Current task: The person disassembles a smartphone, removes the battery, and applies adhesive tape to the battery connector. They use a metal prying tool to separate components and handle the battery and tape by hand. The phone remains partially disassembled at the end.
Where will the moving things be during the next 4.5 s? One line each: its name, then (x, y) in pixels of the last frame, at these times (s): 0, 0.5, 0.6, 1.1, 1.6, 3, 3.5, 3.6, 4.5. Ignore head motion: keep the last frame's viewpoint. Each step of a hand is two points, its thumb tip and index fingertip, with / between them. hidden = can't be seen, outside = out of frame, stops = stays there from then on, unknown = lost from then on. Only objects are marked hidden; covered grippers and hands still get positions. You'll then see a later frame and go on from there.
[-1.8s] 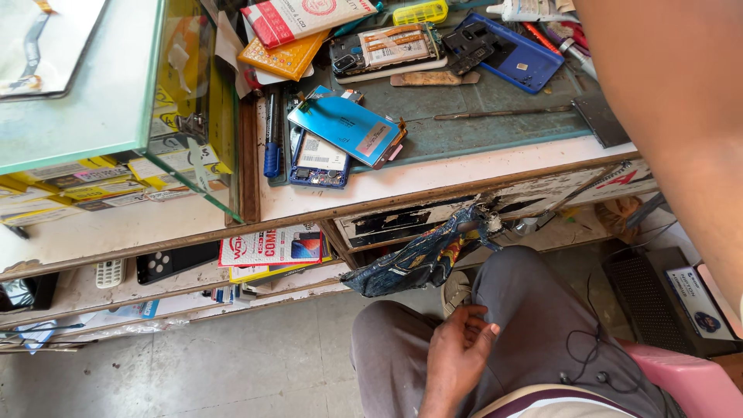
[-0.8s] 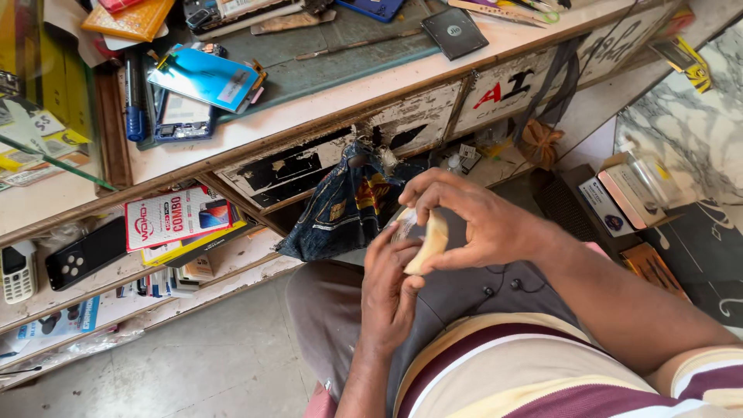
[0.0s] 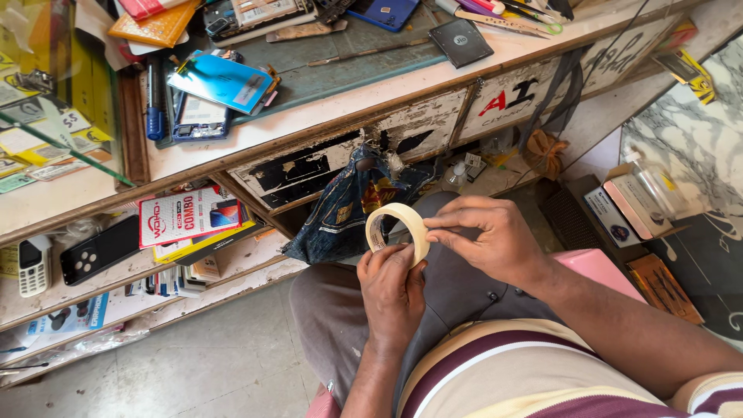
roll of masking tape: (397, 233) (400, 235) (404, 236) (400, 246) (395, 250) (391, 249) (393, 248) (395, 245) (410, 300)
small piece of masking tape: hidden hidden hidden (425, 243) (419, 241) (415, 247) (413, 244) (414, 246) (415, 256)
left hand: (421, 261)/(419, 248) (425, 262)/(421, 248) (427, 262)/(421, 248) (420, 259)/(413, 255) (404, 255)/(403, 259) (397, 255)/(396, 261) (389, 253)/(394, 260) (375, 250)/(384, 259) (410, 269)/(393, 246)
right hand: (433, 240)/(427, 220) (436, 236)/(439, 229) (437, 238)/(440, 230) (439, 243)/(438, 239) (435, 240)/(438, 235) (432, 245)/(443, 216) (430, 244)/(444, 214) (432, 239)/(449, 208) (441, 237)/(432, 226)

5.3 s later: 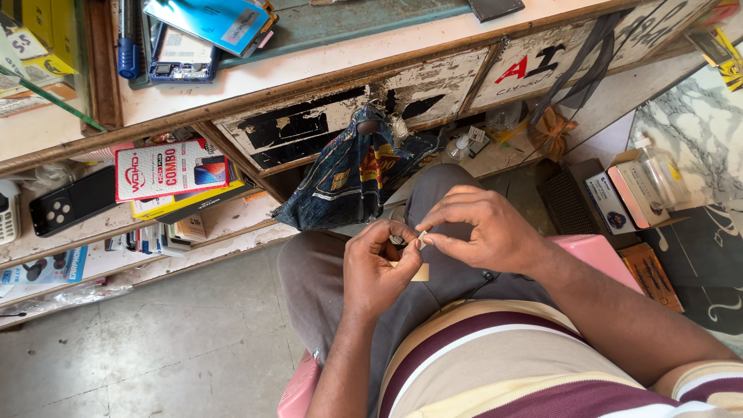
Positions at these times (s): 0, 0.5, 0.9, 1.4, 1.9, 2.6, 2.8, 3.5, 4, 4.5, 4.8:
small piece of masking tape: (421, 239) (413, 248) (422, 248) (415, 248) (401, 236) (407, 204) (416, 206) (424, 233) (424, 242) (423, 250) (417, 248)
left hand: (417, 243)/(411, 242) (423, 250)/(413, 241) (424, 248)/(419, 243) (415, 239)/(415, 241) (396, 229)/(398, 228) (396, 232)/(396, 197) (398, 233)/(403, 197) (426, 244)/(408, 217) (421, 245)/(419, 245) (419, 248)/(416, 248) (415, 240)/(416, 244)
right hand: (430, 242)/(423, 227) (436, 249)/(432, 239) (437, 248)/(432, 239) (428, 245)/(423, 237) (446, 237)/(447, 230) (434, 209)/(448, 188) (440, 203)/(447, 186) (437, 233)/(449, 203) (434, 245)/(432, 209) (433, 248)/(427, 213) (426, 248)/(436, 215)

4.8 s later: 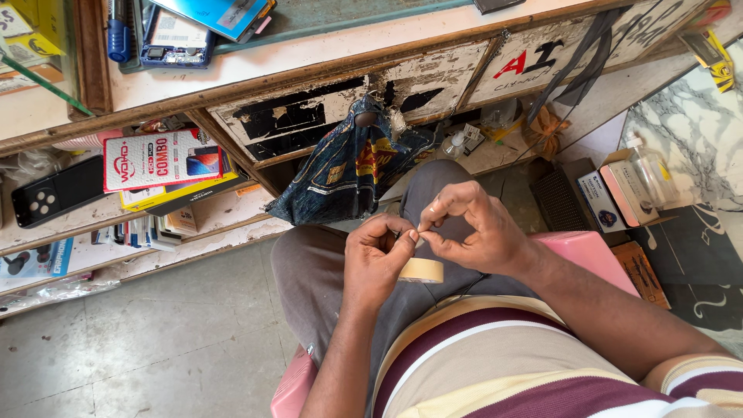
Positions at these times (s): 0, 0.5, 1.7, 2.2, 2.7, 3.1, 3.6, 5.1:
roll of masking tape: (419, 271) (411, 268) (398, 257) (396, 258) (397, 258) (396, 259) (396, 259) hidden
small piece of masking tape: (417, 240) (405, 233) (379, 199) (378, 199) (381, 198) (380, 200) (381, 201) (364, 190)
left hand: (415, 233)/(415, 237) (403, 225)/(402, 227) (374, 211)/(372, 190) (372, 212)/(370, 191) (375, 211)/(372, 190) (376, 213)/(373, 192) (376, 212)/(374, 193) (361, 226)/(350, 190)
right hand: (426, 240)/(438, 207) (434, 239)/(451, 211) (449, 201)/(434, 186) (451, 199)/(443, 192) (447, 207)/(441, 198) (452, 204)/(439, 196) (452, 204)/(435, 191) unknown

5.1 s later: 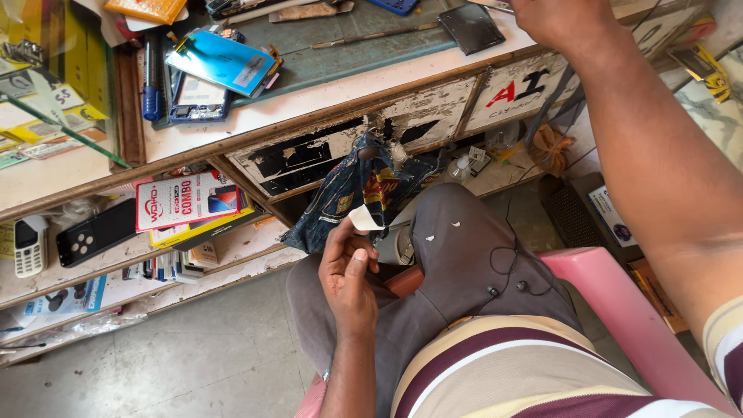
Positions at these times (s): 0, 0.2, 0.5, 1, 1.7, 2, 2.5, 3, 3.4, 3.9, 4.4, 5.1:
small piece of masking tape: (363, 218) (371, 222) (388, 221) (409, 214) (450, 197) (466, 194) (467, 189) (464, 187) (466, 188) (491, 212) (465, 248) (463, 258)
blue-backed phone display panel with flex cable: (222, 62) (222, 62) (222, 62) (222, 62) (222, 62) (231, 50) (242, 56) (241, 50) (226, 22) (417, 236) (432, 294) (441, 307)
left hand: (363, 252)/(351, 219) (367, 256)/(359, 219) (379, 256)/(377, 218) (391, 247)/(404, 232) (245, 92)/(226, 108) (218, 38)/(159, 64) (245, 26)/outside (246, 28)/(138, 3) (263, 33)/outside (443, 256)/(392, 210) (466, 318)/(412, 266) (442, 319)/(429, 280)

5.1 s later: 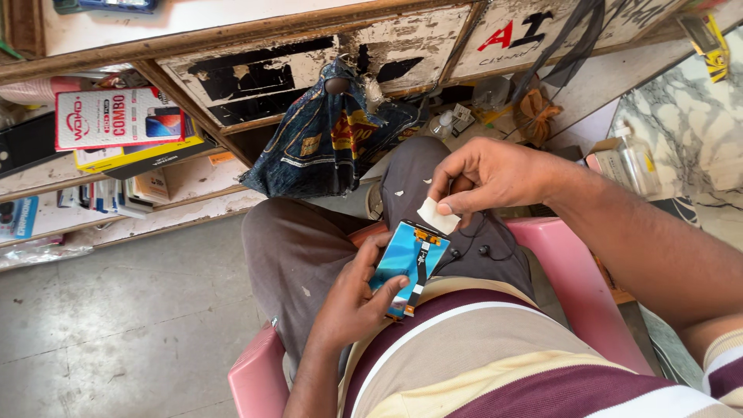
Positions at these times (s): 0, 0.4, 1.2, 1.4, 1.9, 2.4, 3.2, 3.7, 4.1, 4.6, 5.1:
small piece of masking tape: (438, 216) (432, 222) (427, 224) (427, 221) (425, 221) (429, 224) (426, 227) (424, 228) (425, 227) (422, 227) (417, 228)
left hand: (406, 280)/(398, 237) (404, 258)/(397, 255) (412, 247)/(420, 230) (412, 242)/(420, 228) (408, 240)/(416, 224) (409, 238)/(417, 226) (406, 229)/(415, 233) (406, 231)/(417, 239) (403, 229)/(414, 235) (394, 229)/(407, 233) (391, 227)/(407, 234)
right hand: (444, 212)/(433, 208) (438, 219)/(420, 215) (432, 220)/(416, 202) (431, 216)/(420, 200) (434, 220)/(424, 196) (437, 224)/(425, 197) (435, 226)/(424, 207) (428, 229)/(416, 205) (438, 234)/(424, 212) (442, 239)/(426, 220) (438, 240)/(425, 227)

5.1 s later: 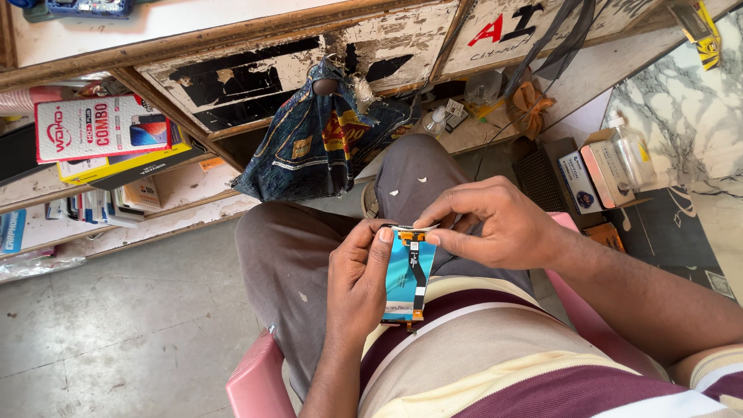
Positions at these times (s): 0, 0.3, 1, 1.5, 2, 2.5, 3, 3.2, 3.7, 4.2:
small piece of masking tape: (414, 229) (415, 238) (415, 244) (420, 234) (414, 236) (416, 234) (423, 225) (425, 225) (424, 219) (421, 201)
blue-backed phone display panel with flex cable: (405, 276) (406, 276) (409, 280) (409, 276) (411, 276) (412, 276) (416, 274) (417, 275) (415, 270) (344, 316)
left hand: (387, 228)/(404, 234) (388, 229)/(405, 235) (398, 236)/(406, 241) (387, 235)/(410, 233) (403, 237)/(412, 235) (425, 250)/(418, 234) (422, 250)/(416, 232) (425, 252)/(417, 233) (423, 246)/(415, 230) (356, 293)/(342, 278)
right hand: (436, 240)/(422, 227) (441, 256)/(424, 230) (437, 275)/(427, 237) (437, 246)/(430, 227) (438, 239)/(433, 228) (436, 233)/(435, 228) (437, 222)/(435, 224) (438, 221)/(436, 224) (440, 210)/(437, 211) (439, 194)/(433, 197)

